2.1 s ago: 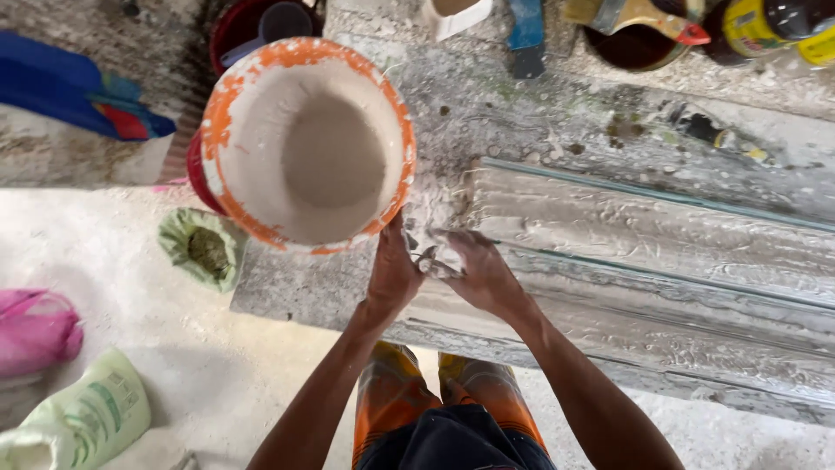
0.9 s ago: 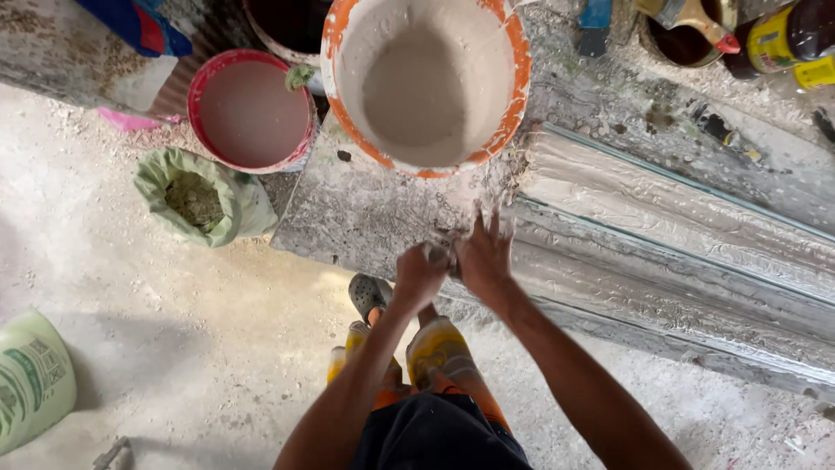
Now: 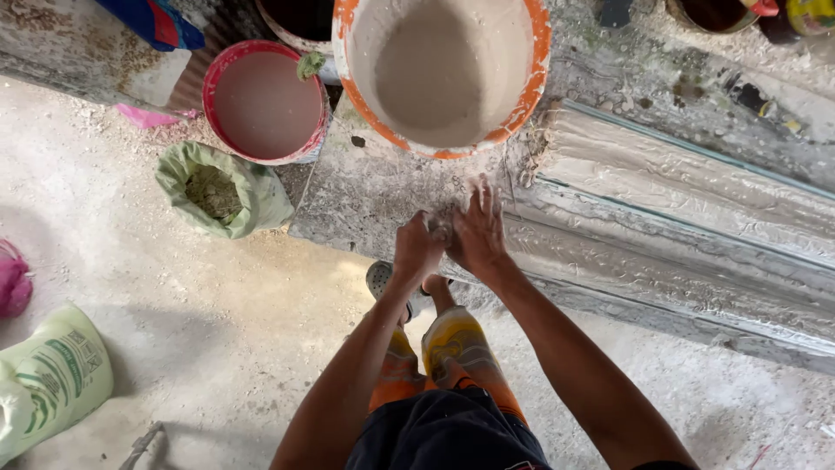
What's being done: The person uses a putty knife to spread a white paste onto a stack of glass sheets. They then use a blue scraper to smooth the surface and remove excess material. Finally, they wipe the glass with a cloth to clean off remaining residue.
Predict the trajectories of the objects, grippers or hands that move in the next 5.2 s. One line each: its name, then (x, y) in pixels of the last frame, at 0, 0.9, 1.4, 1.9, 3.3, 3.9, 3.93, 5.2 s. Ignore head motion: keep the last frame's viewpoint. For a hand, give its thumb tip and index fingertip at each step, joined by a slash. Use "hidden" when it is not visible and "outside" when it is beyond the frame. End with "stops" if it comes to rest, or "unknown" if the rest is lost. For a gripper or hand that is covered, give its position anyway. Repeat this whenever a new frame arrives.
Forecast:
left hand: (442, 230)/(436, 219) (482, 238)/(453, 206) (475, 234)/(457, 214) (469, 233)/(451, 209) (423, 226)/(405, 203) (362, 256)/(340, 238) (361, 257)/(338, 239) (267, 389)/(254, 387)
right hand: (450, 239)/(454, 214) (527, 243)/(548, 238) (482, 263)/(509, 237) (479, 273)/(503, 242) (489, 244)/(498, 224) (624, 227)/(632, 235) (612, 224)/(624, 236) (163, 267)/(148, 239)

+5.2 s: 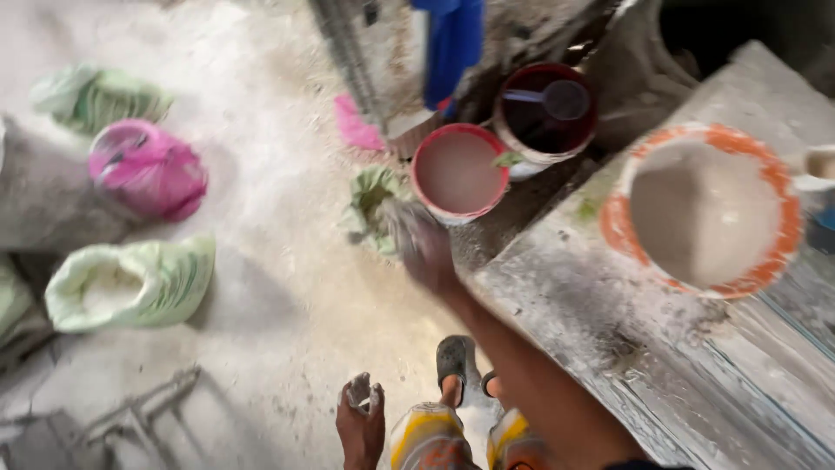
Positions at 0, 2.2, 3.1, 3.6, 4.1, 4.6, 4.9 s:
blue scraper: (834, 207) (834, 207) (661, 352) (599, 344) (606, 341) (631, 360) (676, 401)
left hand: (377, 384)/(362, 377) (536, 391)/(515, 369) (655, 387)/(655, 365) (601, 376)/(596, 357) (605, 387)/(602, 359) (626, 406)/(624, 380) (670, 449)/(667, 421)
right hand: (399, 243)/(402, 220) (795, 202)/(804, 207) (653, 371)/(643, 367) (638, 333)/(642, 312) (644, 334)/(643, 320) (675, 358)/(666, 343) (725, 401)/(726, 401)

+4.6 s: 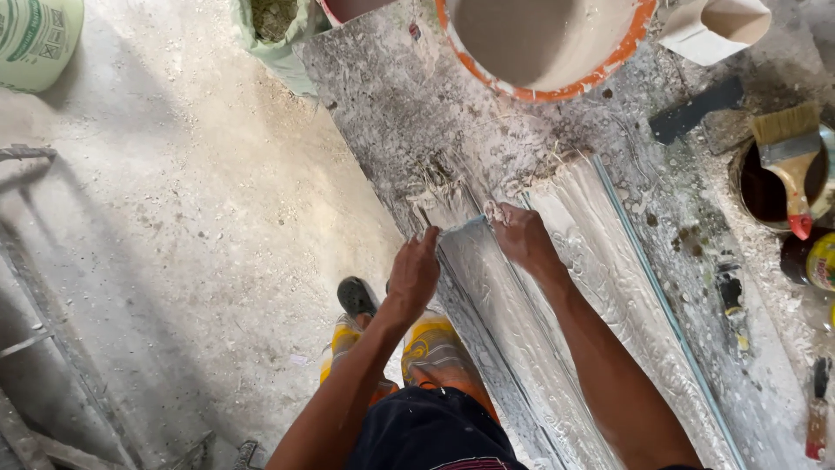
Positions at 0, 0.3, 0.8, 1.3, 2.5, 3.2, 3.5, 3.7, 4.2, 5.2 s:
blue scraper: (463, 226) (491, 274) (551, 344) (599, 449) outside outside outside outside outside outside
left hand: (427, 255)/(436, 230) (457, 306)/(465, 282) (521, 398)/(528, 379) outside outside outside outside outside outside outside
right hand: (493, 221)/(495, 209) (519, 269)/(522, 272) (580, 357)/(580, 355) outside outside outside outside outside outside outside

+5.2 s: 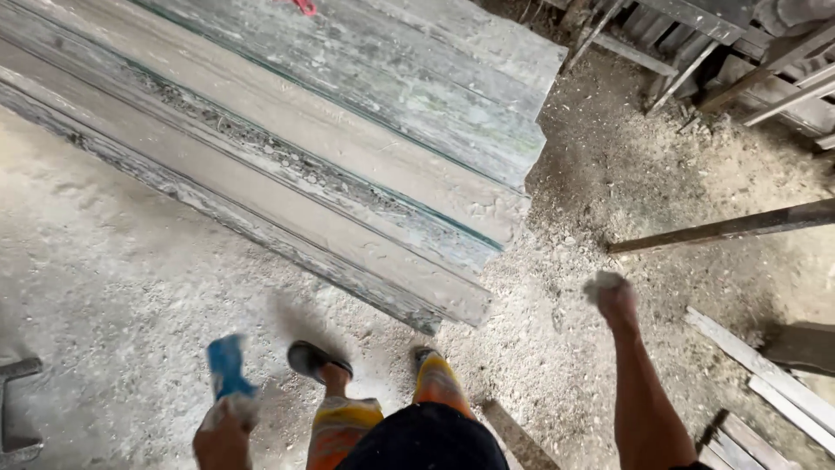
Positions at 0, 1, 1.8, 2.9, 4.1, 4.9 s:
blue scraper: (230, 369) outside outside outside stops
left hand: (226, 399)/(238, 399) outside outside outside outside outside
right hand: (598, 275)/(592, 275) (8, 185)/(17, 181) outside outside outside outside

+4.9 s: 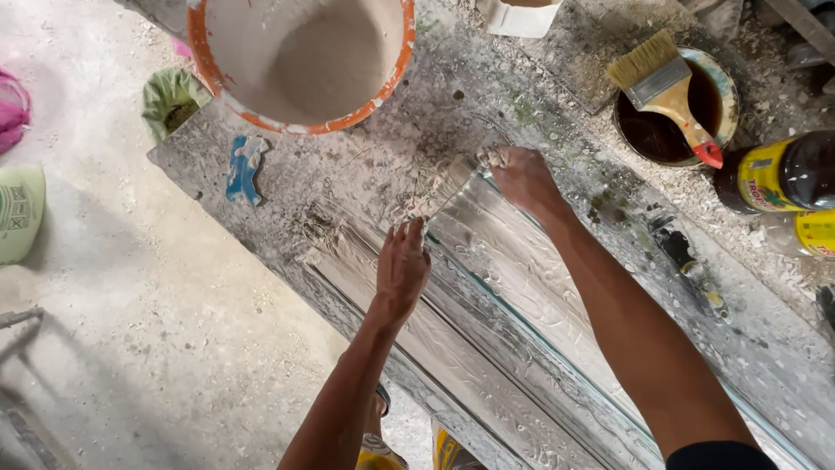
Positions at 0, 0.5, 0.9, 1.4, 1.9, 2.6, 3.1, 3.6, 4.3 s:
dark gray scraper: (453, 193) (559, 296) (695, 426) outside outside outside outside outside outside
left hand: (418, 249)/(418, 218) (498, 317)/(500, 290) (592, 392)/(595, 372) outside outside outside outside outside outside
right hand: (494, 172)/(492, 158) (567, 238)/(566, 239) (666, 319)/(660, 308) (776, 421)/(769, 414) outside outside outside outside outside

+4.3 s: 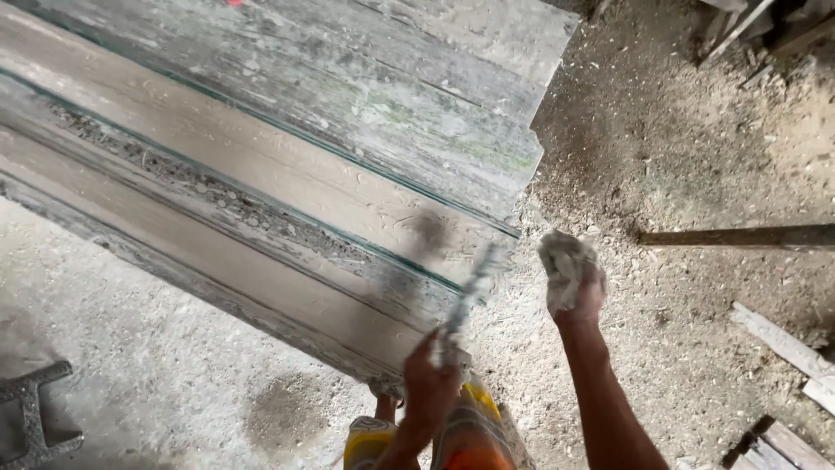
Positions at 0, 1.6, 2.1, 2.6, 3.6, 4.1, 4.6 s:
dark gray scraper: (471, 291) hidden hidden hidden (178, 313) hidden hidden
right hand: (592, 244)/(575, 247) (377, 207)/(353, 163) (325, 207)/(316, 168) (454, 196)/(448, 197) (295, 130)/(298, 118) (157, 58)/(151, 34) outside

